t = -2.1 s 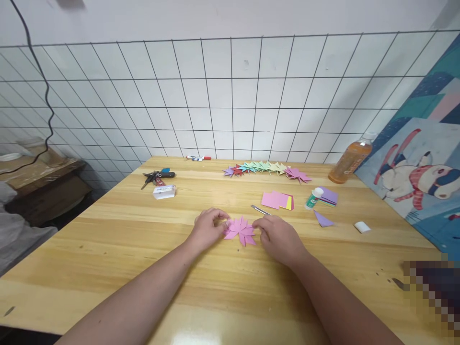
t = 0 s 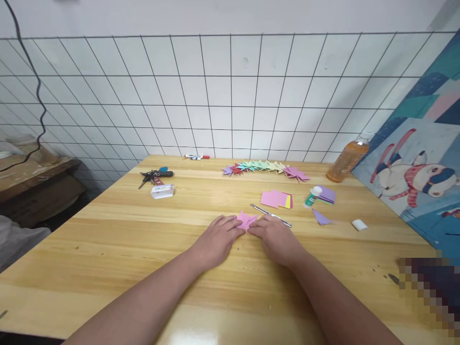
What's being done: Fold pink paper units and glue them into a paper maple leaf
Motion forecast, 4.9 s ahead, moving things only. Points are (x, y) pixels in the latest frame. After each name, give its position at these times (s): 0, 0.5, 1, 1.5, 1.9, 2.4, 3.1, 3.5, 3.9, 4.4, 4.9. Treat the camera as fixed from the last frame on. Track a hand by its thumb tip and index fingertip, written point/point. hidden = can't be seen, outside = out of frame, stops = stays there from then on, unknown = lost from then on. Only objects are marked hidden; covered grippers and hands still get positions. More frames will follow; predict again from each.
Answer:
pink paper sheet: (270, 198) (270, 198) (278, 202) (251, 213) (234, 222) (239, 222) (241, 230) (241, 233) (241, 235) (241, 235) (235, 238)
left hand: (235, 238)/(249, 234) (230, 233)/(243, 236) (231, 234)/(243, 237) (232, 224)/(245, 227) (232, 218)/(237, 218) (239, 227)/(241, 229) (239, 233)/(243, 232) (239, 234)/(244, 234) (240, 235)/(242, 240) (242, 234)/(243, 238) (241, 232)/(241, 221)
right hand: (261, 235)/(246, 233) (276, 208)/(273, 194) (281, 214)/(281, 215) (261, 221)/(260, 223) (255, 229)/(250, 219) (247, 228)/(246, 229) (246, 224)/(246, 228) (245, 226)/(248, 232) (244, 227)/(246, 231) (244, 226)/(246, 227) (241, 235)/(244, 241)

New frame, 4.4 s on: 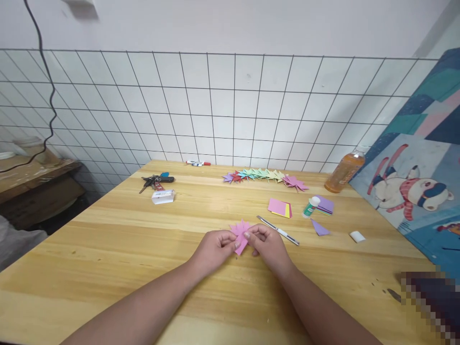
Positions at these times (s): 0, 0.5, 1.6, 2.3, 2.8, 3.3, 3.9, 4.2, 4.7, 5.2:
pink paper sheet: (241, 243) (234, 247) (234, 248) (236, 236) (227, 224) (220, 220) stops
silver craft knife: (278, 230) (278, 230) (278, 230) (278, 230) (274, 228) (240, 227) stops
left hand: (241, 242)/(242, 247) (240, 241)/(240, 229) (225, 221)/(223, 224) (241, 239)/(242, 240) (226, 224)/(229, 226) (221, 221)/(222, 220) (221, 220)/(221, 219) (220, 221)/(221, 220) (220, 221)/(221, 219) (225, 223)/(226, 221)
right hand: (244, 234)/(245, 235) (240, 244)/(243, 250) (243, 247)/(243, 253) (242, 237)/(244, 245) (282, 233)/(285, 232) (259, 238)/(247, 228) stops

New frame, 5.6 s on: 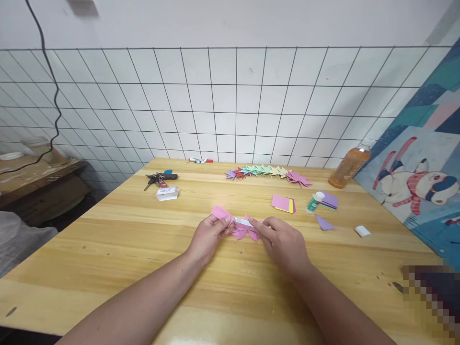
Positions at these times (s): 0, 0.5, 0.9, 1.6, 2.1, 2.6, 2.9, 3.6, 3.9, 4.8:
pink paper sheet: (222, 215) (222, 215) (222, 214) (225, 212) (224, 213) (224, 212) (223, 215) (224, 216) (226, 218) (230, 223)

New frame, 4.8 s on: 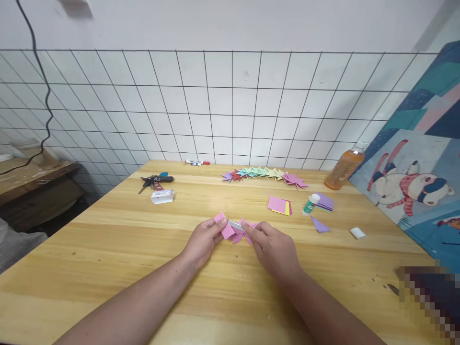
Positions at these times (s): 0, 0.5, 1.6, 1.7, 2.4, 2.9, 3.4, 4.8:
pink paper sheet: (225, 226) (226, 228) (234, 232) (234, 232) (234, 235) (233, 233) (236, 231) (239, 231)
silver craft knife: (238, 226) (237, 225) (239, 226) (239, 226) (239, 227) (257, 220) (275, 213) (282, 221)
pink paper half sheet: hidden hidden hidden hidden hidden hidden (268, 215) (276, 221)
left hand: (227, 219)/(233, 223) (223, 216)/(227, 214) (229, 222)/(234, 226) (230, 223)/(234, 226) (231, 224)/(236, 227) (231, 225)/(236, 226) (233, 224)/(233, 225) (234, 235)/(237, 239)
right hand: (254, 236)/(243, 224) (254, 235)/(242, 223) (255, 235)/(244, 222) (255, 234)/(243, 222) (254, 234)/(242, 223) (253, 229)/(251, 218) (273, 219)/(275, 225) (250, 231)/(245, 241)

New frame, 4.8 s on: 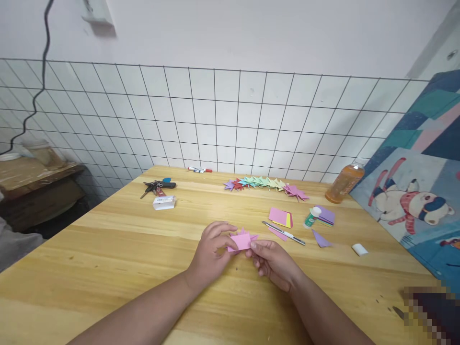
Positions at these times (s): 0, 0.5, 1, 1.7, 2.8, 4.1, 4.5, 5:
pink paper sheet: (241, 241) (234, 249) (233, 248) (240, 251) (238, 273) (244, 266) (245, 266) (243, 262)
left hand: (235, 246)/(238, 250) (242, 254)/(244, 254) (242, 252)/(243, 255) (242, 250)/(242, 249) (244, 262)/(243, 263) (240, 261)/(239, 265) (241, 260)/(246, 264) (241, 263)/(237, 266)
right hand: (251, 243)/(247, 252) (244, 247)/(247, 257) (245, 249)/(244, 254) (243, 251)/(244, 255) (240, 266)/(246, 265) (247, 261)/(240, 260) (247, 260)/(244, 263) (244, 262)/(244, 261)

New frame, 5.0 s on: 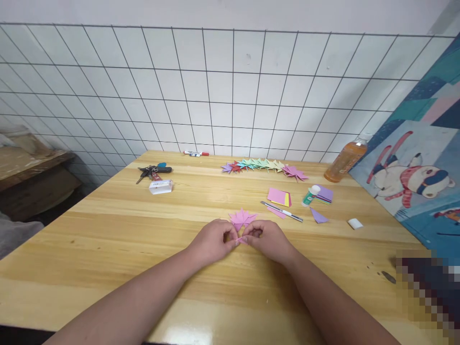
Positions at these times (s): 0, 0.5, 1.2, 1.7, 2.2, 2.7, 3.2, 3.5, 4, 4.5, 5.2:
pink paper sheet: (241, 240) (243, 237) (254, 248) (253, 245) (253, 244) (252, 244) (252, 243) (252, 245) (252, 247) (252, 243) (252, 243)
green and white glue stick: (311, 195) (311, 195) (311, 195) (311, 195) (311, 195) (315, 189) (276, 229) (261, 235) (257, 233) (264, 233) (259, 229)
left hand: (240, 240)/(235, 243) (243, 238)/(245, 243) (241, 241)/(245, 240) (246, 255)/(253, 251) (247, 262)/(255, 255) (245, 270)/(256, 255) (246, 276)/(258, 256) (245, 276)/(256, 259) (248, 280)/(257, 259) (247, 280)/(257, 259) (249, 284)/(258, 260)
right hand: (243, 239)/(243, 239) (243, 235)/(244, 237) (252, 242)/(257, 247) (254, 240)/(261, 241) (321, 195)/(340, 188) (303, 195)/(308, 189) (269, 225)/(269, 230) (255, 231)/(257, 238) (251, 229)/(255, 236) (258, 230)/(260, 237) (255, 224)/(256, 229)

